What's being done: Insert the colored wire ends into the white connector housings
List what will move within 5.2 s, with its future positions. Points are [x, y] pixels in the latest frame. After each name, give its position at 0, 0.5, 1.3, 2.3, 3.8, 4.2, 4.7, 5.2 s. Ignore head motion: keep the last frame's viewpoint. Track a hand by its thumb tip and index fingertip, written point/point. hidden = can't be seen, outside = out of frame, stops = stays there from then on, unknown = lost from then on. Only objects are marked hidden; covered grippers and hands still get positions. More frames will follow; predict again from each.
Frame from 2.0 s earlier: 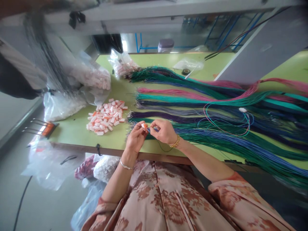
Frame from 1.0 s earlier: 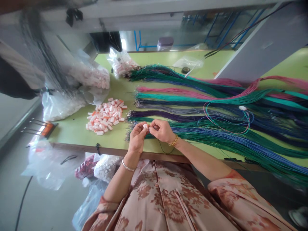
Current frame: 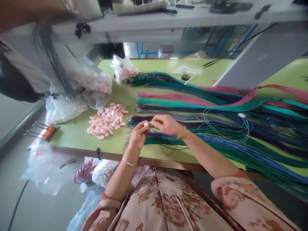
dark purple wire: hidden [157, 121] [142, 115] [154, 134] [157, 137] [158, 137] [159, 134] [158, 135]
right hand: [153, 122]/[153, 125] [150, 118]/[150, 117] [138, 115]/[134, 114] [147, 122]/[148, 123] [151, 127]/[151, 130] [152, 126]/[152, 128] [153, 111]/[153, 112] [155, 110]/[155, 109]

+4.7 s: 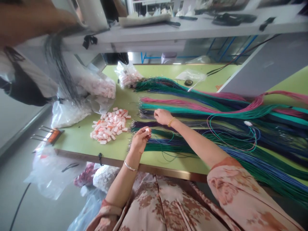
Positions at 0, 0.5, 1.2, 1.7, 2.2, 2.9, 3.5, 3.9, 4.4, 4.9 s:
thin gray wire: hidden [157, 112] [159, 110] [145, 114] [152, 128] [154, 129] [154, 129] [153, 130] [155, 130] [160, 126]
right hand: [156, 117]/[155, 118] [158, 116]/[158, 115] [158, 112]/[160, 113] [144, 116]/[144, 115] [151, 130]/[153, 130] [154, 133]/[156, 134] [154, 133]/[155, 133] [153, 133]/[154, 134] [155, 130]/[155, 133] [156, 117]/[152, 118]

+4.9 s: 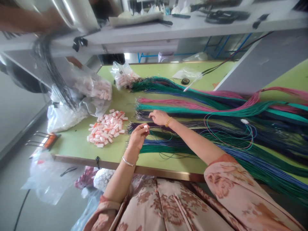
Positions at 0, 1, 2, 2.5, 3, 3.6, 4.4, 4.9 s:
thin gray-blue wire: hidden [154, 107] [152, 123] [152, 123] [151, 125] [151, 125] [159, 123] [159, 122]
right hand: [153, 118]/[149, 119] [154, 109]/[153, 109] [153, 126]/[153, 127] [153, 126]/[153, 127] [152, 127]/[153, 128] [150, 127]/[151, 128] [157, 109]/[157, 109] [153, 111]/[151, 108]

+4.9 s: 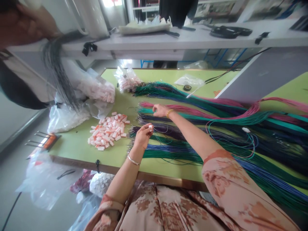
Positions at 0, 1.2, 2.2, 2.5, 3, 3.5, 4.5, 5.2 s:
teal wire: [154, 110] [155, 120] [166, 142] [166, 142] [167, 142] [172, 138] [178, 132] [176, 132]
dark green wire: hidden hidden hidden hidden hidden hidden [165, 97] [149, 101]
right hand: [155, 115]/[153, 112] [153, 122]/[154, 122] [156, 127]/[156, 127] [155, 128]/[156, 128] [156, 127]/[157, 128] [163, 111]/[161, 111] [166, 103]/[164, 102] [148, 105]/[148, 104]

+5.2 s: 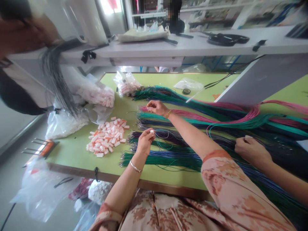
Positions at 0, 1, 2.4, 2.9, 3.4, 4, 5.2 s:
white connector housing: [152, 132] [154, 125] [156, 127] [164, 119] [215, 108] [208, 111] [208, 111]
dark green wire: [148, 107] [160, 122] [160, 126] [172, 122] hidden hidden hidden
bundle of green wires: [172, 162] [172, 162] [172, 162] [172, 162] [172, 162] [173, 164] [165, 167]
left hand: [154, 133]/[152, 130] [156, 126]/[153, 123] [159, 128]/[156, 125] [157, 124]/[156, 118] [166, 134]/[160, 124] [164, 168]/[164, 151] [144, 170]/[153, 163]
right hand: [147, 110]/[148, 109] [159, 125]/[158, 124] [156, 125]/[157, 126] [171, 125]/[166, 118] [214, 111]/[214, 109] [178, 148]/[172, 144] [179, 166]/[172, 165]

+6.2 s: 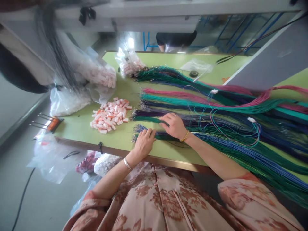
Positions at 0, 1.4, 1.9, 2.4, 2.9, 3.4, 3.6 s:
white connector housing: hidden hidden hidden hidden [117, 120] [122, 123] [128, 124]
bundle of blue wires: [166, 133] [181, 134] stops
blue wire: hidden hidden hidden hidden [147, 126] [142, 124] [141, 123]
left hand: [154, 139]/[156, 131] [155, 125]/[151, 113] [120, 125]/[122, 125] [121, 125]/[124, 122] [122, 126]/[122, 123] [125, 124]/[123, 120] [130, 125]/[129, 120]
right hand: [160, 124]/[159, 120] [159, 109]/[157, 105] [155, 120]/[154, 120] [152, 128]/[151, 129] [147, 130]/[147, 131] [143, 128]/[143, 126] [141, 126]/[142, 126]

